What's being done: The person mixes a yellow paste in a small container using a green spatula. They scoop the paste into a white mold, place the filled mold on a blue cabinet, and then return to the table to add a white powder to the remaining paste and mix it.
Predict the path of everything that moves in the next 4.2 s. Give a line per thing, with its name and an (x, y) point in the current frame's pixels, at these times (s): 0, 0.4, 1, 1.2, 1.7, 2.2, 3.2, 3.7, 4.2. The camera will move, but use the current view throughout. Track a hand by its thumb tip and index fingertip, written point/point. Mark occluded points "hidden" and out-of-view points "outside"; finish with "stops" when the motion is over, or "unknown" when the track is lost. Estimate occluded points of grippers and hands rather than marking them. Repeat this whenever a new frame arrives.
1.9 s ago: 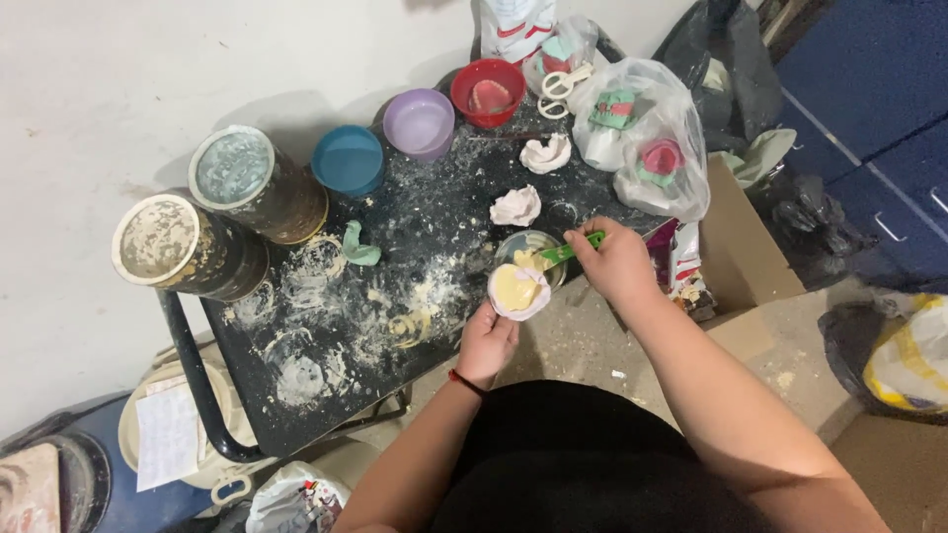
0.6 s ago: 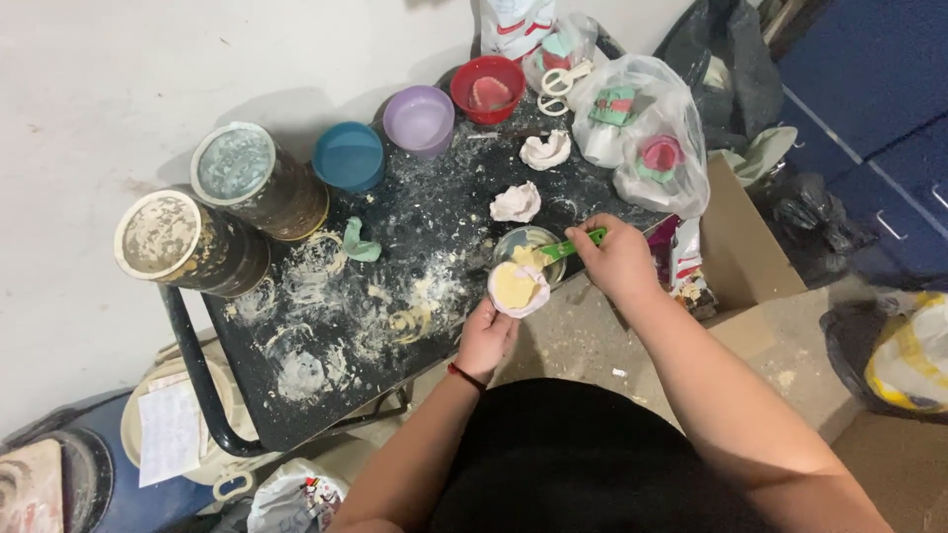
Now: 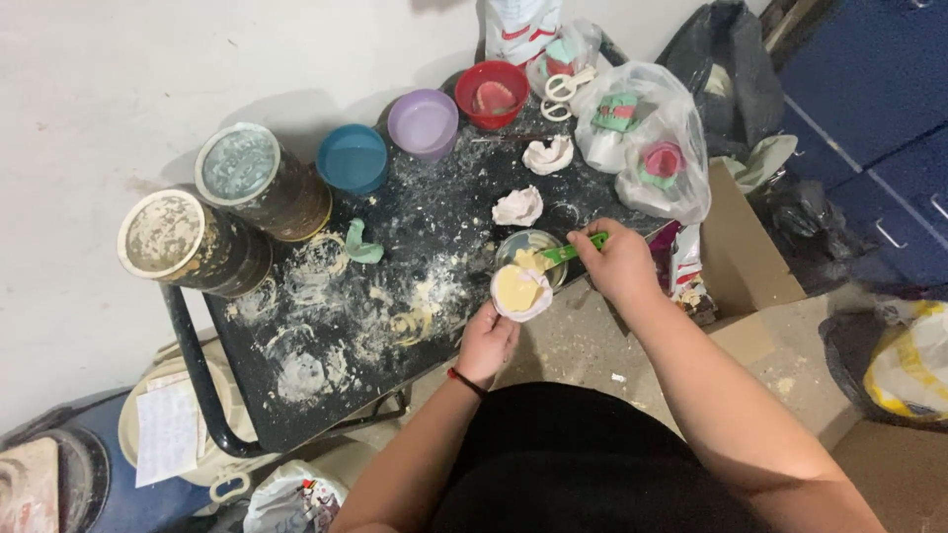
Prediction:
white dental mold with yellow paste: (521, 292) (521, 291) (521, 291) (519, 289) (483, 272) (469, 288) (524, 277) (481, 267) (484, 274)
green spatula: (569, 250) (569, 251) (569, 251) (567, 251) (569, 269) (573, 276) (575, 288) (573, 258) (573, 282)
left hand: (509, 311)/(515, 324) (510, 310)/(516, 324) (508, 310)/(514, 321) (505, 308)/(510, 317) (496, 290)/(491, 270) (479, 307)/(476, 291) (514, 305)/(518, 299) (482, 292)/(478, 285) (495, 294)/(493, 272)
right hand: (574, 240)/(584, 241) (574, 238)/(584, 241) (572, 237)/(583, 239) (575, 237)/(584, 236) (573, 271)/(573, 263) (598, 263)/(588, 270) (590, 304)/(590, 288) (581, 261)/(583, 251) (592, 275)/(585, 275)

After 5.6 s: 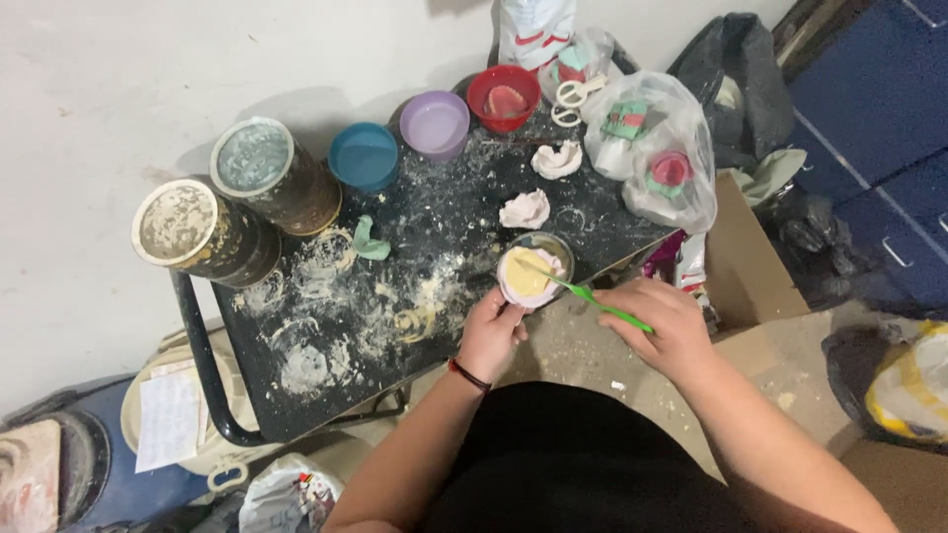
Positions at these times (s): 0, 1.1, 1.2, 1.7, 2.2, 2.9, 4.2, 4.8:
white dental mold with yellow paste: (530, 277) (527, 295) (526, 295) (525, 292) (514, 286) (490, 269) stops
green spatula: (587, 296) (574, 262) (573, 263) (573, 259) (578, 261) (578, 284) (607, 262) (572, 295)
left hand: (520, 301)/(525, 295) (520, 312)/(522, 313) (520, 311)/(521, 313) (518, 309)/(521, 313) (508, 308)/(511, 310) (500, 288)/(495, 268) (491, 297)/(495, 288) (501, 291)/(497, 271)
right hand: (600, 315)/(595, 299) (572, 262)/(572, 255) (572, 261)/(571, 255) (572, 256)/(572, 251) (572, 262)/(572, 255) (597, 273)/(592, 272) (626, 275)/(625, 261) (584, 297)/(573, 290)

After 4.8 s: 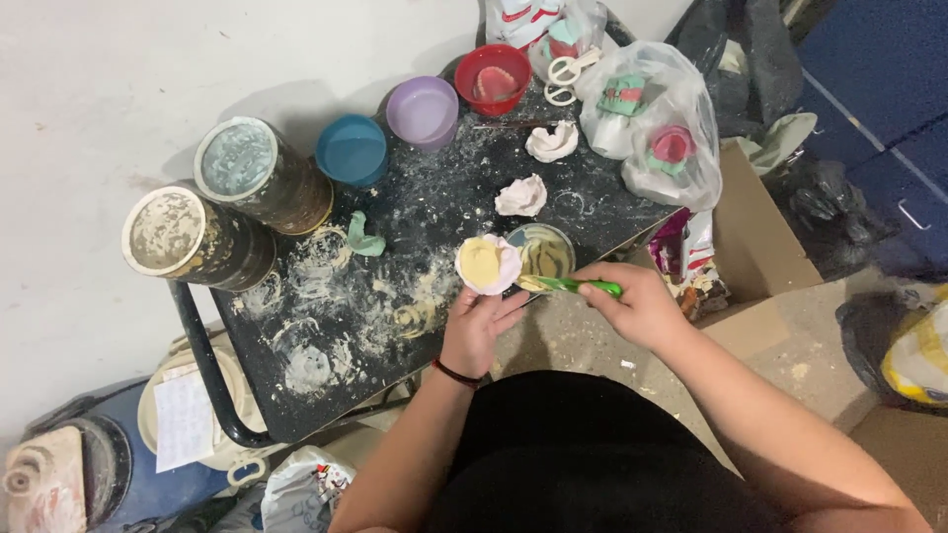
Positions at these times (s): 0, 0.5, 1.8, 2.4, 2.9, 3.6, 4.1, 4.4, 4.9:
white dental mold with yellow paste: (487, 264) (481, 275) (521, 271) (517, 273) (519, 282) (517, 259) outside outside outside
green spatula: (570, 284) (573, 275) (594, 283) (601, 275) (584, 273) (583, 263) (558, 257) stops
left hand: (497, 284)/(493, 263) (494, 293)/(492, 272) (513, 284)/(517, 280) (507, 287)/(513, 282) (518, 300)/(524, 299) (496, 288)/(503, 293) (802, 309)/(795, 326) outside outside
right hand: (582, 287)/(571, 280) (616, 277)/(599, 276) (606, 302)/(603, 292) (609, 289)/(605, 282) (588, 283)/(581, 274) (640, 259)/(653, 259) (930, 409)/(903, 411) outside outside

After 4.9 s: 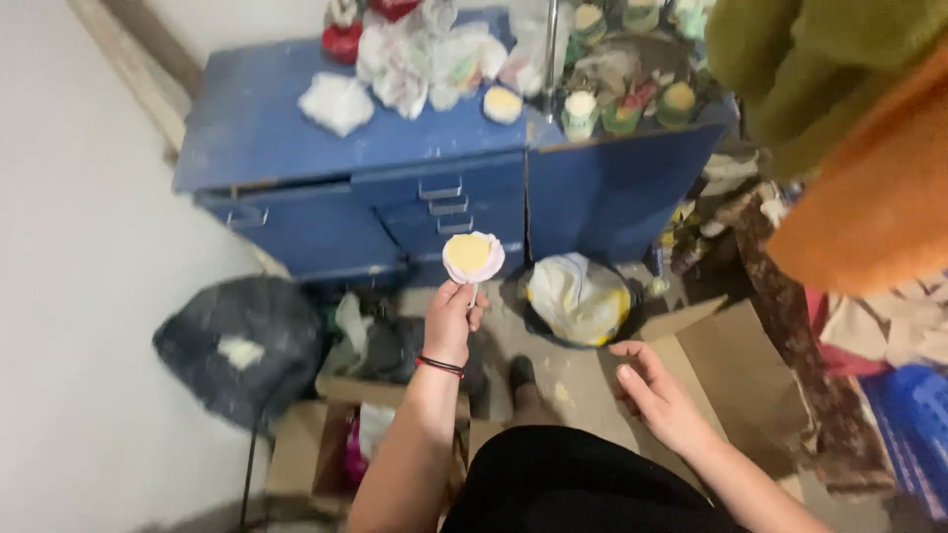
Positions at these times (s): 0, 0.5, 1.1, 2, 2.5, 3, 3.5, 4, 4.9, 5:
white dental mold with yellow paste: (472, 256) (452, 103) (458, 82) (441, 88) hidden hidden hidden hidden hidden hidden
left hand: (469, 283)/(481, 282) (445, 136)/(451, 139) (447, 121)/(452, 134) (387, 282)/(401, 259) outside outside outside outside outside outside
right hand: (622, 369)/(611, 358) (573, 188)/(569, 191) (582, 162)/(579, 170) (570, 225)/(561, 228) (466, 496)/(456, 493) outside outside outside outside outside

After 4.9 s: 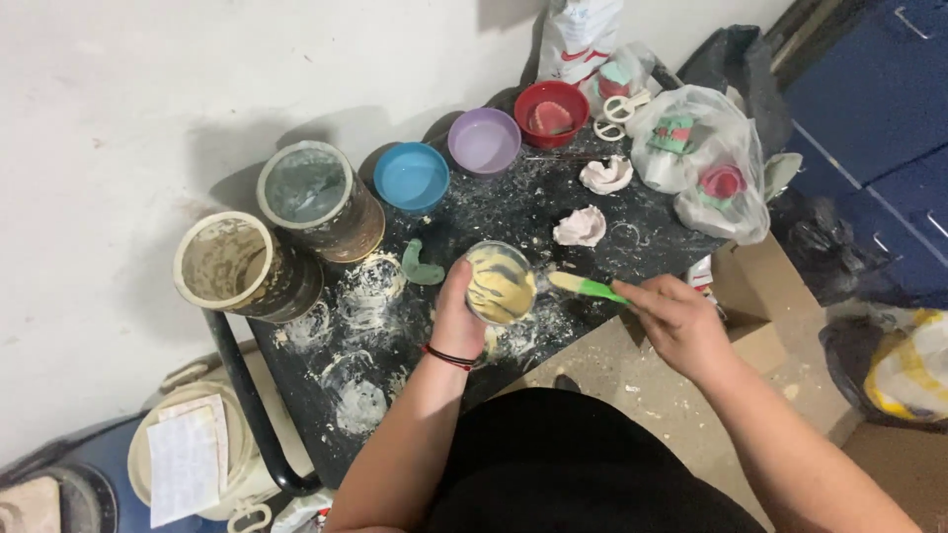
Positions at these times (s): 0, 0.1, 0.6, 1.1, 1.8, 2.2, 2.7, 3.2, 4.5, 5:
green spatula: (601, 290) (577, 302) (582, 289) (609, 270) (612, 268) (550, 317) (524, 327) (501, 336) (497, 327) (511, 357)
small clear mixing container: (498, 283) (517, 285) (521, 276) (553, 287) stops
tall powder can with cream rim: (247, 268) (247, 268) (247, 268) (247, 268) (253, 291) (442, 337) (454, 334) (457, 333) (458, 334) (467, 338)
left hand: (467, 258)/(490, 251) (490, 256)/(510, 250) (485, 260)/(502, 245) (518, 294)/(519, 289) (281, 331)/(233, 335) (463, 402)/(431, 374) (513, 393)/(492, 366) (519, 388)/(500, 360) (524, 388)/(499, 360) (524, 390)/(510, 372)
right hand: (634, 307)/(616, 291) (597, 311)/(587, 298) (589, 298)/(573, 325) (622, 278)/(602, 279) (628, 297)/(626, 283) (581, 322)/(587, 300) (505, 327)/(500, 324) (517, 324)/(510, 324) (528, 330)/(510, 328) (518, 350)/(509, 344)

